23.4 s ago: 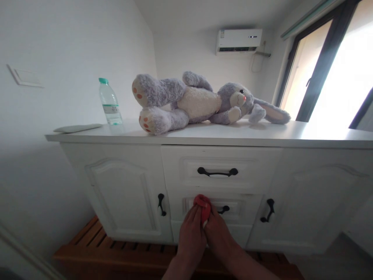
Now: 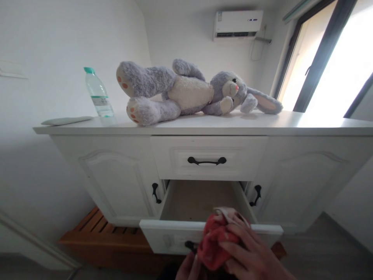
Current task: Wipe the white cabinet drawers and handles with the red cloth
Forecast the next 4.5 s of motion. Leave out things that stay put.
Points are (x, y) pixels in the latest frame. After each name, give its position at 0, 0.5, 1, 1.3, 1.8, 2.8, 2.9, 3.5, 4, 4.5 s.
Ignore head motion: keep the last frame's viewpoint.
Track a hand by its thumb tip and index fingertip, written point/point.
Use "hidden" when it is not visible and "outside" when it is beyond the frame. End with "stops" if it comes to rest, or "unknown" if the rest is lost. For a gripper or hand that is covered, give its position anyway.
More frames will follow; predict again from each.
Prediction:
red cloth: (219, 240) (271, 230) (170, 189) (182, 188) (242, 196) (167, 192) (168, 190) (215, 193) (213, 204) (180, 193)
right hand: (227, 253)/(222, 246) (285, 255)/(275, 246) (167, 203)/(168, 200) (181, 200)/(180, 196) (242, 209)/(236, 201) (165, 207)/(159, 197) (167, 204)/(162, 195) (219, 199)/(213, 193) (215, 213)/(209, 207) (182, 207)/(179, 197)

